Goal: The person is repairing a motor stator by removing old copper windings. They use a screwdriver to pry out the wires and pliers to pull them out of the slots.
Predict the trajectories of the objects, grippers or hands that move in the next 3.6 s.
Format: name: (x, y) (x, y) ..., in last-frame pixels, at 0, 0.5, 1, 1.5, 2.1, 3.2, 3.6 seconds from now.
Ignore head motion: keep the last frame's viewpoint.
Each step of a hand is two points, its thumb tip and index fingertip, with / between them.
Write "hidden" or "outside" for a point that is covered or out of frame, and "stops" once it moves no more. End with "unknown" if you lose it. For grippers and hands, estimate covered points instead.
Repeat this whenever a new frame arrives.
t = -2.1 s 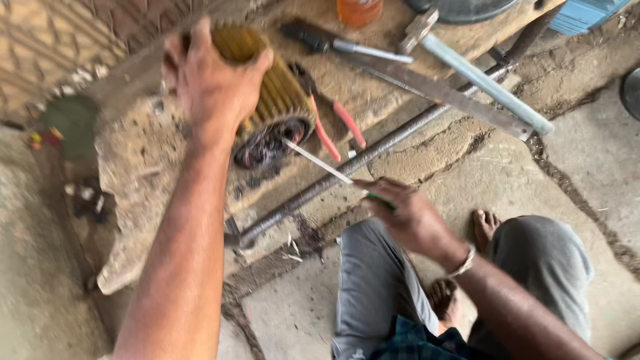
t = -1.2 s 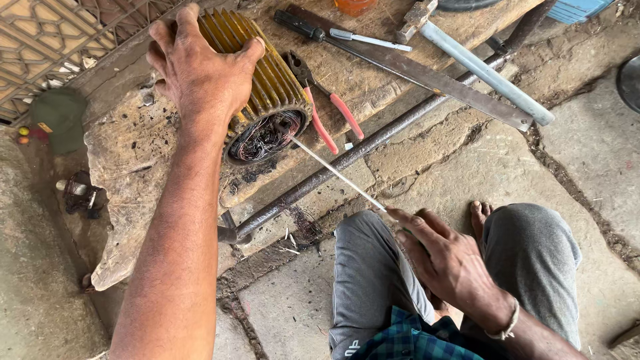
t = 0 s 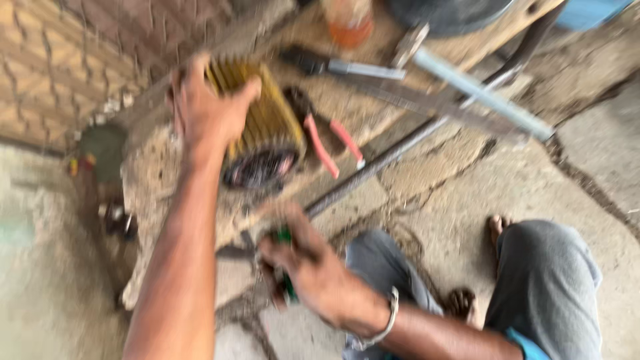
long green-handled screwdriver: (277, 232) (366, 218) (319, 94) (321, 102) stops
red-handled pliers: (320, 130) (320, 130) (320, 130) (347, 207) (300, 202) (296, 192) (288, 183)
left hand: (260, 94)/(208, 57) (260, 92)/(207, 60) (262, 88)/(201, 65) (260, 91)/(202, 62) (259, 89)/(206, 63) (258, 93)/(204, 64) (243, 90)/(176, 55)
right hand: (271, 247)/(267, 218) (397, 274)/(399, 263) (325, 150)/(332, 128) (354, 225)/(354, 237) (320, 215)/(307, 220) (300, 209)/(295, 205) (286, 209)/(292, 185)

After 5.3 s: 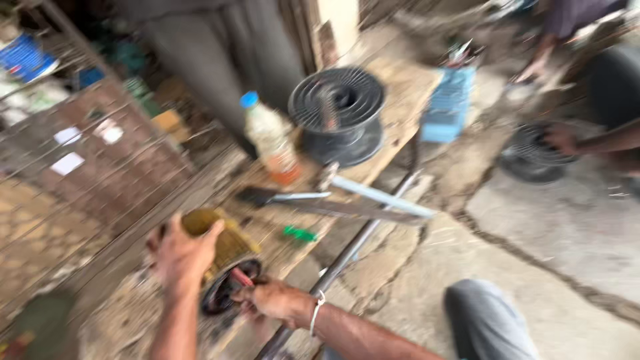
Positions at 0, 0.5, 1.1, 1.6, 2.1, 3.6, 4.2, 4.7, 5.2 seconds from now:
yellow finned motor stator: (222, 258) (223, 256) (224, 254) (225, 247) (220, 248) (221, 241) (222, 242) (219, 244) (225, 246)
long green-handled screwdriver: (280, 228) (280, 228) (280, 228) (280, 228) (280, 228) (325, 296) (336, 280) (335, 280) (218, 348)
red-handled pliers: (243, 280) (242, 282) (241, 284) (260, 294) (274, 309) (274, 251) stops

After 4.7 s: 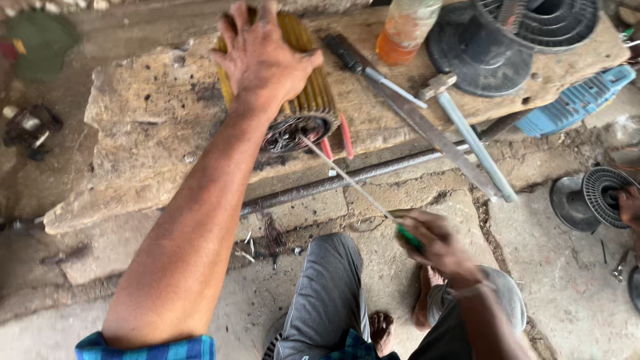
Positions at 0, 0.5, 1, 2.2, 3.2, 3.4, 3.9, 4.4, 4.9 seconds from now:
long green-handled screwdriver: (365, 194) (287, 205) (337, 217) (417, 230) (353, 93) stops
red-handled pliers: (335, 132) (335, 132) (335, 132) (335, 132) (338, 156) (341, 209) (310, 193) (316, 192) (322, 189)
left hand: (320, 60)/outside (311, 64)/(269, 11) (312, 63)/(267, 12) (303, 66)/(263, 12) (299, 65)/(262, 13) (300, 65)/(262, 10) (298, 64)/(261, 11) stops
right hand: (409, 223)/(404, 219) (262, 226)/(257, 174) (357, 271)/(355, 252) (443, 277)/(432, 254) (344, 192)/(346, 175) (339, 229)/(330, 242) (302, 214)/(302, 227) (324, 214)/(302, 208) (329, 211)/(306, 202)

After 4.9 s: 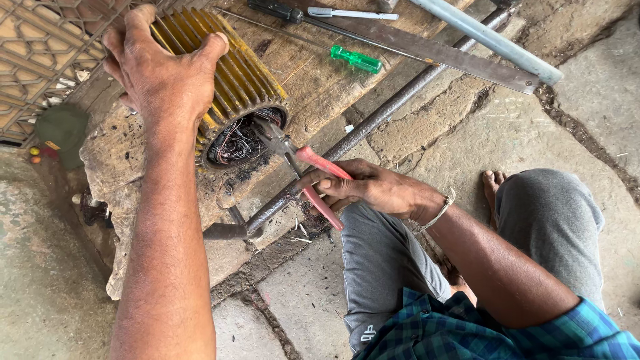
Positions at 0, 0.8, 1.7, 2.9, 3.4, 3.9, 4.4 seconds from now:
long green-handled screwdriver: (303, 40) (303, 40) (303, 40) (303, 40) (303, 40) (377, 104) (359, 179)
red-handled pliers: (303, 168) (264, 177) (265, 157) (280, 162) (297, 86) stops
left hand: (218, 48)/(153, 8) (210, 55)/(147, 9) (214, 48)/(184, 47) (200, 46)/(140, 16) (215, 45)/(148, 8) (217, 43)/(141, 4) (229, 36)/outside
right hand: (323, 186)/(302, 183) (263, 203)/(265, 177) (257, 190)/(261, 157) (278, 209)/(276, 208) (318, 87)/(320, 64) (411, 173)/(411, 149) (412, 222)/(396, 191)

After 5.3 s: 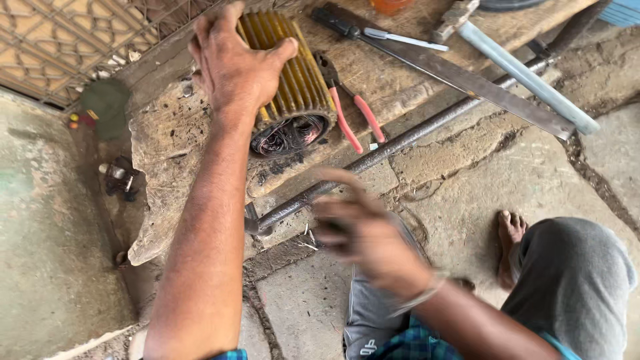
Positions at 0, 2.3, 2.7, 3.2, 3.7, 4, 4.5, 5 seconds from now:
yellow finned motor stator: (282, 84) (248, 80) (282, 70) (293, 70) (293, 81) (282, 82) (280, 87) (276, 89)
long green-handled screwdriver: (318, 190) hidden (383, 54) stops
red-handled pliers: (345, 100) hidden (370, 181) (345, 158) (326, 162) (304, 151) (307, 150) (388, 218)
left hand: (289, 51)/(240, 5) (344, 39)/(274, 4) (319, 30)/outside (312, 38)/outside (290, 38)/outside (287, 43)/(236, 7) (280, 38)/(222, 6) (290, 33)/(239, 25)
right hand: (327, 197)/(321, 179) (329, 183)/(334, 176) (380, 228)/(373, 206) (355, 163)/(334, 170) (337, 190)/(339, 161) (304, 186)/(301, 180) (306, 179)/(295, 176) (397, 252)/(392, 243)

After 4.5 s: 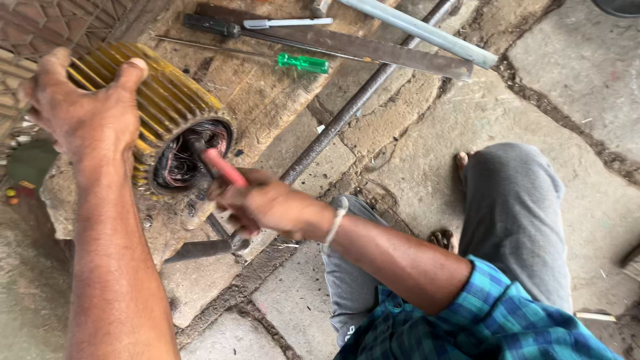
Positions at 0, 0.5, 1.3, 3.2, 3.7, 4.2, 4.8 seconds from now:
yellow finned motor stator: (165, 115) (164, 117) (183, 98) hidden (153, 142) (155, 138) (157, 135)
long green-handled screwdriver: (248, 54) (248, 54) (248, 54) (248, 54) (278, 64) (293, 243) (246, 256)
red-handled pliers: (218, 168) (322, 206) (335, 204) (222, 126) (216, 112) stops
left hand: (138, 68)/(61, 52) (149, 58)/(96, 65) (169, 51)/(148, 38) unknown
right hand: (220, 198)/(214, 198) (335, 237)/(334, 227) (345, 233)/(349, 231) (227, 133)/(212, 90) (313, 92)/(298, 63) (335, 266)/(338, 258) (270, 298)/(269, 290)

